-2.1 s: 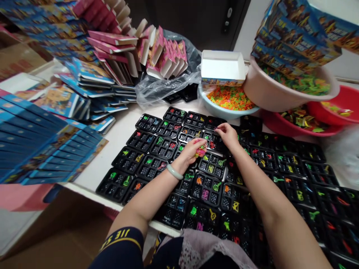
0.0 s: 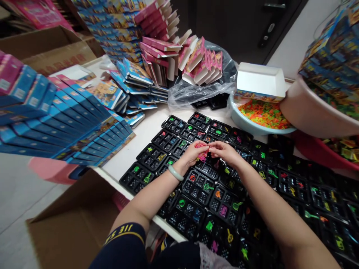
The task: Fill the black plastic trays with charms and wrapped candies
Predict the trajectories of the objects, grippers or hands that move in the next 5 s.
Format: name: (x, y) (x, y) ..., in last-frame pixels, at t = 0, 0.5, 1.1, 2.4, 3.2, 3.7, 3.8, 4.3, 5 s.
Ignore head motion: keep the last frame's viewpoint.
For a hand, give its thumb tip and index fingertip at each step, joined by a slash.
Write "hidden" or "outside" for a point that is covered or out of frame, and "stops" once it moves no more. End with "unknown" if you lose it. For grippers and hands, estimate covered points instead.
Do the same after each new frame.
handful of colorful plastic charms: (201, 151) (200, 152) (197, 156) (190, 183) (182, 203) (186, 207) (186, 207) (184, 209) (154, 223)
left hand: (211, 148)/(207, 146) (207, 144)/(203, 145) (204, 147)/(204, 149) (199, 173)/(195, 173) (189, 185)/(189, 190) (189, 191)/(193, 195) (190, 192)/(194, 195) (195, 206)/(193, 203) (165, 218)/(165, 215)
right hand: (208, 149)/(208, 147) (210, 146)/(211, 146) (213, 146)/(213, 145) (201, 173)/(200, 168) (183, 217)/(178, 209) (193, 196)/(195, 196) (194, 196)/(195, 196) (194, 204)/(195, 200) (189, 226)/(188, 227)

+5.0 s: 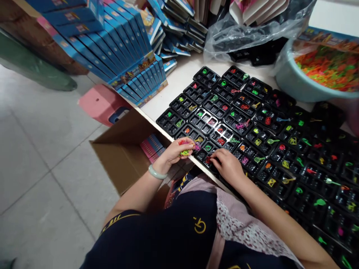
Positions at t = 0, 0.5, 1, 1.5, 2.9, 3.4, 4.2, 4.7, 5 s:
handful of colorful plastic charms: (186, 149) (171, 147) (177, 139) (180, 133) (155, 142) (166, 130) (173, 119) (181, 114) (187, 115)
left hand: (196, 146)/(194, 146) (179, 141)/(179, 140) (185, 131)/(189, 130) (185, 124)/(188, 124) (161, 135)/(164, 134) (173, 124)/(176, 125) (177, 109)/(179, 112) (187, 102)/(191, 104) (193, 109)/(197, 99)
right hand: (213, 158)/(211, 159) (190, 141)/(188, 141) (183, 136)/(183, 133) (202, 119)/(202, 120) (164, 121)/(162, 120) (180, 109)/(182, 111) (190, 95)/(191, 95) (189, 96)/(187, 99) (188, 102)/(188, 109)

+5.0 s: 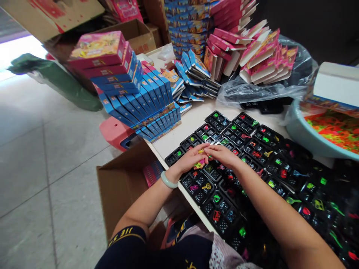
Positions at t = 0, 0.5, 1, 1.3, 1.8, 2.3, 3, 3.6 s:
handful of colorful plastic charms: (201, 161) (201, 161) (208, 158) (213, 156) (225, 148) (221, 142) (216, 138) (217, 141)
left hand: (207, 157)/(211, 145) (209, 152)/(210, 143) (216, 152)/(216, 146) (221, 148)/(220, 140) (233, 145)/(233, 139) (229, 136)/(227, 130) (222, 130)/(224, 130) (224, 131)/(224, 130)
right hand: (203, 150)/(202, 154) (218, 147)/(217, 148) (227, 150)/(222, 149) (219, 148)/(219, 151) (233, 139)/(234, 141) (232, 132)/(231, 133) (249, 118)/(247, 119) (221, 131)/(220, 133)

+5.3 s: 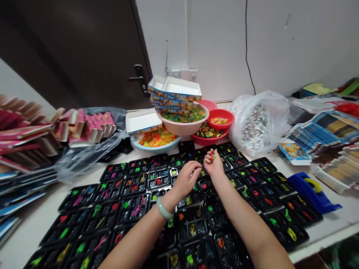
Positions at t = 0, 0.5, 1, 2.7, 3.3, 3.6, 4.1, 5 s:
handful of wrapped candies: hidden hidden hidden hidden hidden hidden (214, 128) (209, 143)
gold wrapped candy: hidden hidden hidden hidden hidden (225, 134) (217, 144) (220, 158)
left hand: (200, 169)/(205, 169) (202, 148)/(204, 146) (217, 137)/(209, 124) (214, 137)/(213, 126) (212, 136)/(215, 128) (213, 137)/(215, 129) (213, 129)/(215, 128) (215, 146)/(209, 140)
right hand: (215, 145)/(210, 151) (228, 106)/(225, 108) (225, 125)/(222, 123) (215, 135)/(214, 130) (219, 129)/(218, 129) (221, 135)/(222, 135) (213, 146)/(215, 142) (225, 153)/(223, 155)

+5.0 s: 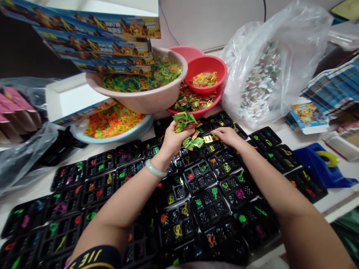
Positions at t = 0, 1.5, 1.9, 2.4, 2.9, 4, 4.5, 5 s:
handful of wrapped candies: (187, 127) (202, 152) (198, 160) (191, 166) (200, 175) (253, 213) (256, 211) (247, 197)
green-gold wrapped candy: hidden hidden (235, 169) (225, 154) (222, 156) stops
left hand: (195, 131)/(187, 121) (212, 156)/(203, 147) (210, 163)/(199, 154) (203, 171)/(192, 161) (211, 182)/(200, 170) (261, 237)/(253, 210) (265, 233)/(258, 206) (258, 219)/(250, 196)
right hand: (214, 132)/(211, 134) (214, 161)/(215, 158) (234, 170)/(236, 169) (228, 153)/(230, 155) (242, 180)/(247, 185) (281, 216)/(275, 211) (287, 207)/(281, 197) (279, 172)/(276, 172)

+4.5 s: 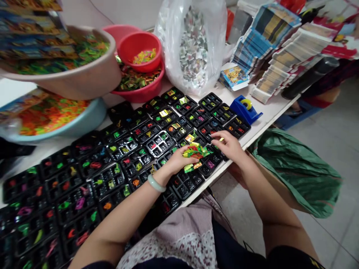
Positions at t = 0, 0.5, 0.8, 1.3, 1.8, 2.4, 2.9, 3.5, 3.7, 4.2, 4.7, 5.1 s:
handful of wrapped candies: (194, 152) (188, 145) (187, 143) (183, 140) (179, 138) (173, 138) (172, 138) (171, 137) (173, 135) (184, 135) stops
green wrapped candy: hidden hidden hidden hidden (192, 121) (194, 112) stops
orange wrapped candy: hidden hidden hidden hidden hidden hidden hidden hidden hidden hidden (213, 114) (219, 104)
left hand: (199, 161)/(197, 149) (194, 155)/(192, 145) (192, 152)/(189, 142) (188, 147)/(187, 140) (186, 144)/(183, 135) (179, 144)/(176, 135) (179, 144)/(175, 136) (178, 142)/(173, 134) (180, 140)/(176, 132) (192, 140)/(189, 132) (195, 143)/(192, 137) (195, 142)/(190, 136)
right hand: (212, 141)/(210, 138) (210, 123)/(210, 124) (199, 127)/(198, 124) (188, 133)/(188, 133) (195, 119)/(195, 118) (198, 109)/(193, 107) (194, 113)/(193, 110) (209, 94)/(209, 94) (212, 94)/(211, 94) (188, 129)/(187, 130) (215, 108)/(214, 111) (216, 106)/(216, 104)

